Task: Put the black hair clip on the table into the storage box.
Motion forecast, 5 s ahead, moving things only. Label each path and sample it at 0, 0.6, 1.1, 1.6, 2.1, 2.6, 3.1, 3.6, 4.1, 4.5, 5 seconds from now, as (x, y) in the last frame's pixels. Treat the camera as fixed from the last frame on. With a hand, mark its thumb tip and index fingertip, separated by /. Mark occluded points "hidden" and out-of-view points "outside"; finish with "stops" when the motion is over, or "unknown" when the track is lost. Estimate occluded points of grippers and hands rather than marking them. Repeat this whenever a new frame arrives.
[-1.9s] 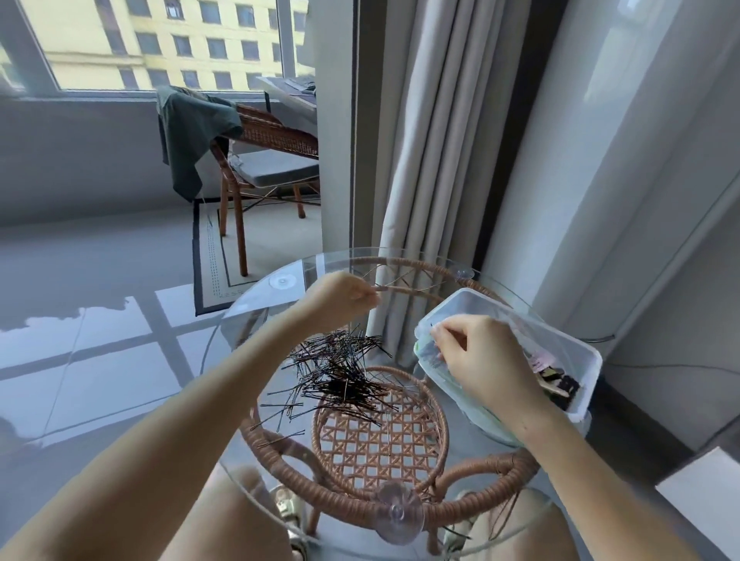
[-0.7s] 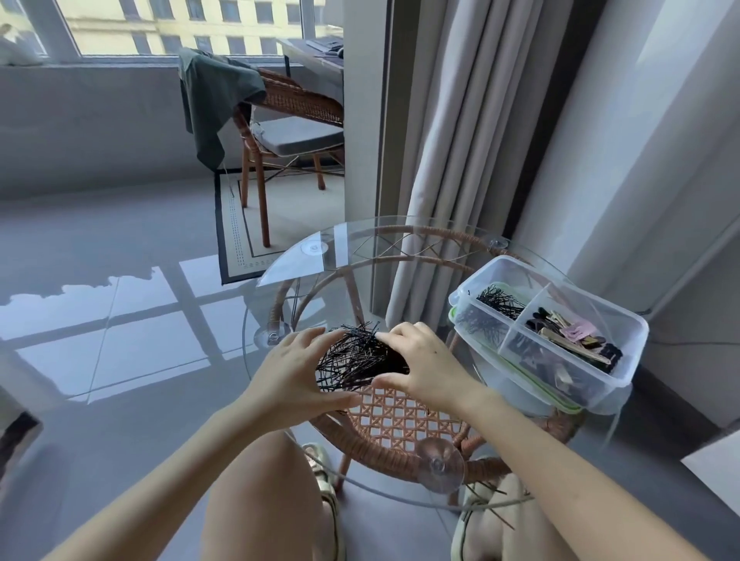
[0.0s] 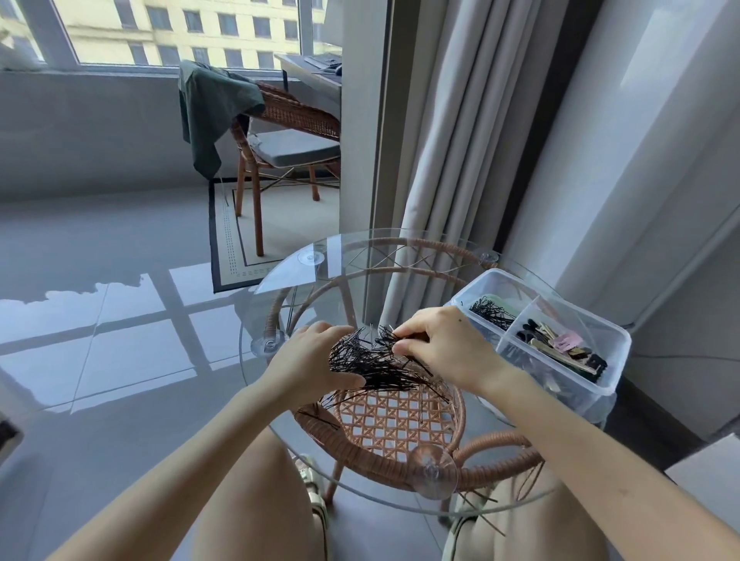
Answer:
pile of black hair pins: (368, 362) (387, 374) (390, 372) (377, 371) (368, 370) (368, 370) (368, 370) (368, 370) (375, 366) (377, 368) (381, 380)
bunch of black hair pins: (391, 340) (494, 263) (485, 310) hidden hidden hidden hidden hidden hidden hidden hidden
bunch of black hair pins: hidden hidden hidden (379, 363) (376, 328) (430, 275) (490, 314) hidden hidden hidden hidden
left hand: (367, 376)/(358, 318) (388, 378)/(382, 325) (389, 380)/(387, 339) (375, 371)/(380, 356) (390, 317)/(388, 318) (453, 268)/(456, 257) (496, 293)/(495, 291) (486, 266)/(491, 264) (375, 367)/(346, 324) (346, 300)/(343, 293) (376, 332)/(387, 327)
right hand: (390, 341)/(388, 333) (490, 256)/(494, 251) (485, 294)/(490, 298) (480, 296)/(501, 326) (479, 333)/(479, 345) (526, 329)/(523, 335) (547, 337)/(544, 348) (523, 340)/(515, 344) (398, 349)/(417, 325) (393, 303)/(408, 291) (386, 354)/(367, 347)

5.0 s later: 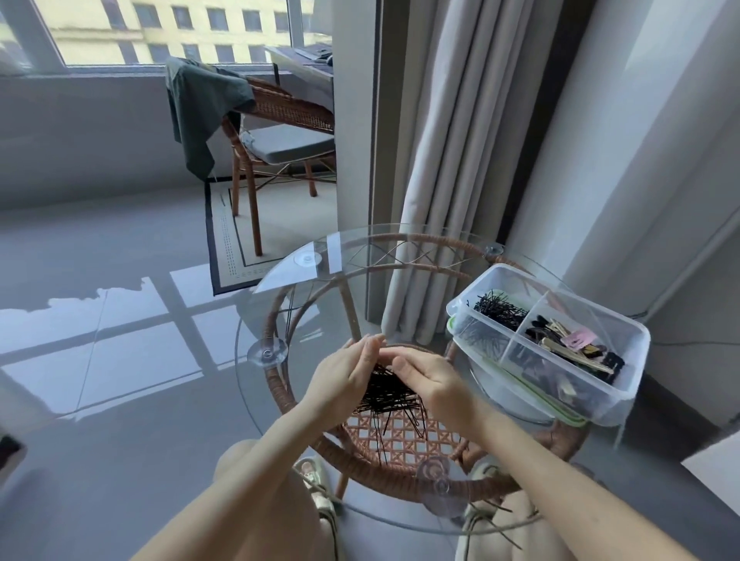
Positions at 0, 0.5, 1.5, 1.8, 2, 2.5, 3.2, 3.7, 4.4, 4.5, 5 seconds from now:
pile of black hair pins: (384, 390) (382, 387) (384, 387) (386, 385) (390, 384) (402, 376) (450, 380) (450, 380) (407, 375) (404, 378) (407, 404)
bunch of black hair pins: hidden hidden (453, 328) (516, 272) (499, 302) hidden hidden hidden hidden hidden hidden
bunch of black hair pins: hidden hidden hidden hidden hidden (389, 374) (418, 281) (514, 309) hidden hidden hidden
left hand: (377, 338)/(389, 331) (409, 451)/(359, 359) (370, 396)/(358, 360) (375, 400)/(363, 355) (377, 391)/(365, 360) (378, 376)/(373, 373) (423, 288)/(412, 291) (502, 306)/(493, 302) (382, 364)/(362, 337) (387, 344)/(368, 323) (387, 344)/(380, 328)
right hand: (389, 361)/(368, 354) (377, 412)/(383, 349) (457, 328)/(451, 323) (519, 274)/(524, 277) (497, 296)/(510, 298) (496, 273)/(503, 275) (597, 324)/(595, 311) (599, 339)/(602, 331) (416, 353)/(434, 325) (403, 343)/(412, 320) (425, 405)/(438, 349)

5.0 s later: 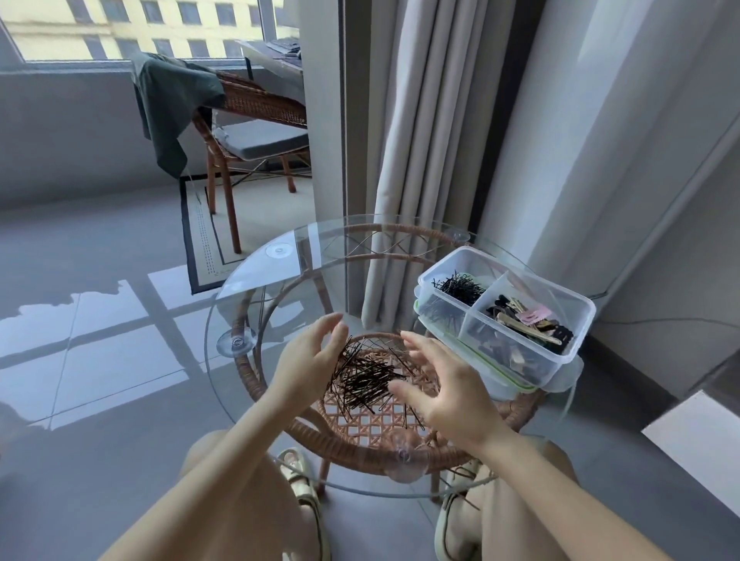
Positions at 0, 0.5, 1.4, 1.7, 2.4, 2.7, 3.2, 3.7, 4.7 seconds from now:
pile of black hair pins: (365, 379) (366, 365) (372, 366) (370, 365) (372, 362) (388, 369) (388, 369) (388, 369) (366, 367)
bunch of black hair pins: hidden hidden (455, 259) (466, 283) hidden hidden hidden hidden hidden
bunch of black hair pins: hidden hidden hidden hidden (367, 355) (382, 300) (467, 287) hidden hidden
left hand: (351, 325)/(347, 313) (371, 388)/(366, 349) (385, 379)/(367, 351) (367, 376)/(358, 352) (361, 355)/(360, 356) (381, 307)/(382, 309) (468, 271)/(456, 264) (376, 327)/(377, 311) (344, 349)/(342, 309)
right hand: (386, 381)/(399, 329) (363, 371)/(361, 359) (459, 267)/(471, 276) (460, 284)/(477, 282) (432, 284)/(431, 288) (479, 286)/(474, 294) (521, 291)/(518, 306) (433, 439)/(433, 371) (368, 336)/(354, 312)

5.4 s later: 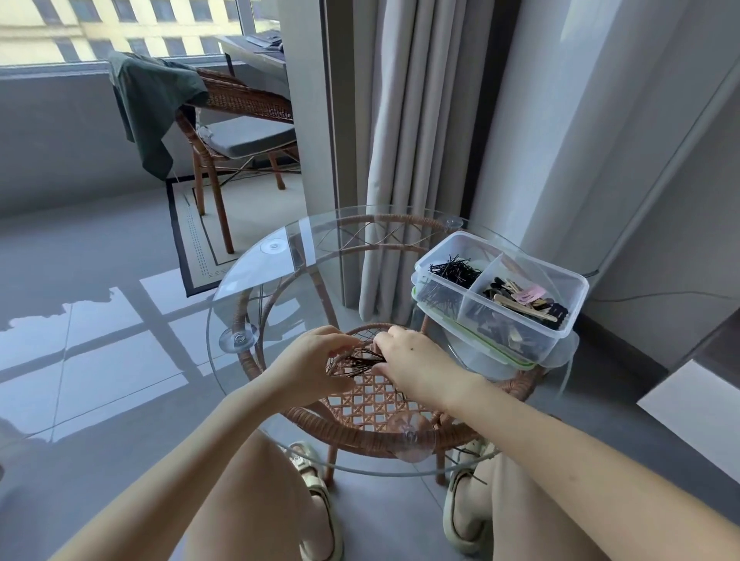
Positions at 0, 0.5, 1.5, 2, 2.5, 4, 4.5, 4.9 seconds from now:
pile of black hair pins: (361, 361) (395, 367) (395, 367) (388, 376) (422, 330) hidden hidden hidden
left hand: (356, 377)/(365, 334) (337, 352)/(339, 326) (366, 348)/(379, 342) (347, 344)/(359, 331) (343, 350)/(337, 352) (359, 324)/(359, 326) (427, 246)/(415, 269) (437, 252)/(431, 261)
right hand: (376, 362)/(378, 346) (386, 332)/(397, 339) (415, 387)/(424, 342) (410, 385)/(405, 354) (433, 333)/(442, 349) (392, 398)/(394, 384) (473, 250)/(475, 256) (504, 233)/(510, 219)

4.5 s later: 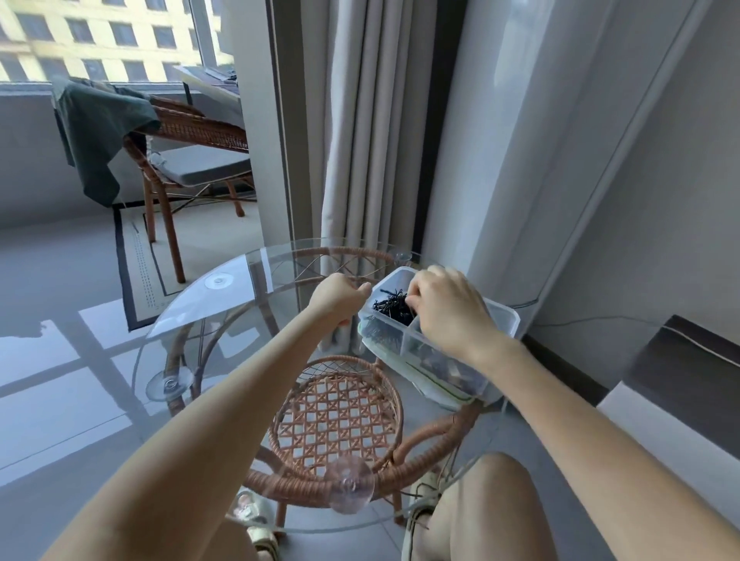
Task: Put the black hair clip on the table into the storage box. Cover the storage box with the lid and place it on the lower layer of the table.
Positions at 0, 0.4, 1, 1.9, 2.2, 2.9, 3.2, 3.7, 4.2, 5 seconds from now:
clear plastic storage box: (435, 332) (435, 332) (360, 345) (320, 389) stops
green-rimmed lid with flower print: (428, 372) (428, 372) (428, 372) (438, 272) (348, 344) (327, 375) (322, 376) stops
left hand: (369, 282)/(359, 305) (381, 287)/(376, 297) (277, 304)/(271, 324) (229, 322)/(212, 329) (239, 294)/(250, 328) (239, 340)/(229, 367) (234, 342)/(222, 368) (227, 341)/(203, 350) (251, 342)/(218, 394) (246, 340)/(226, 381)
right hand: (409, 288)/(412, 293) (439, 271)/(446, 257) (445, 345)/(447, 298) (504, 227)/(495, 241) (400, 254)/(392, 265) (362, 307)/(376, 331) (356, 307)/(369, 332) (382, 310)/(399, 301) (387, 356)/(422, 389) (383, 355)/(404, 376)

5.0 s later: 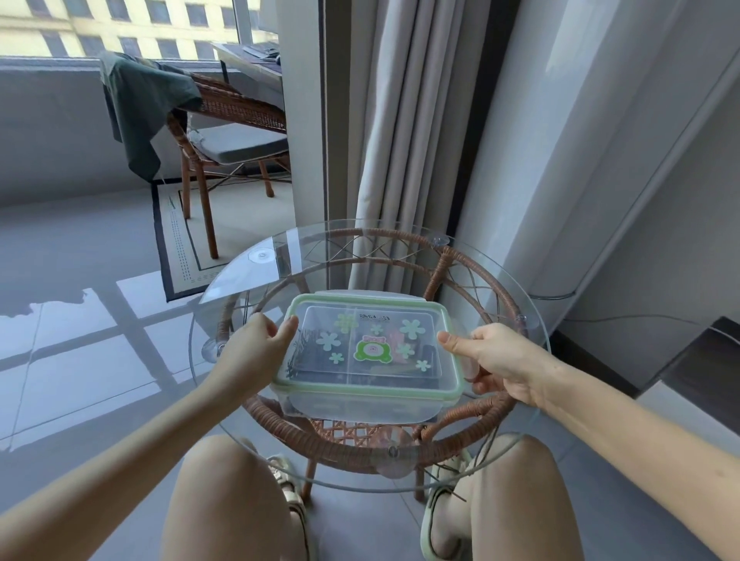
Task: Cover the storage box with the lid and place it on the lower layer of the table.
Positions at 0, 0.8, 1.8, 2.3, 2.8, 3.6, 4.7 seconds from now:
clear plastic storage box: (370, 359) (364, 359) (366, 357) (365, 359) (376, 388) (327, 383) (164, 378)
green-rimmed lid with flower print: (370, 346) (364, 346) (368, 344) (366, 346) (379, 379) (329, 366) (163, 364)
left hand: (298, 310)/(280, 347) (288, 301)/(264, 321) (294, 307)/(259, 329) (293, 309)/(293, 348) (333, 328)/(278, 369) (268, 370)/(257, 391) (115, 383)/(113, 388)
right hand: (430, 333)/(449, 355) (429, 333)/(457, 356) (428, 334)/(483, 352) (425, 332)/(445, 378) (411, 336)/(450, 362) (365, 380)/(376, 437) (375, 327)/(384, 316)

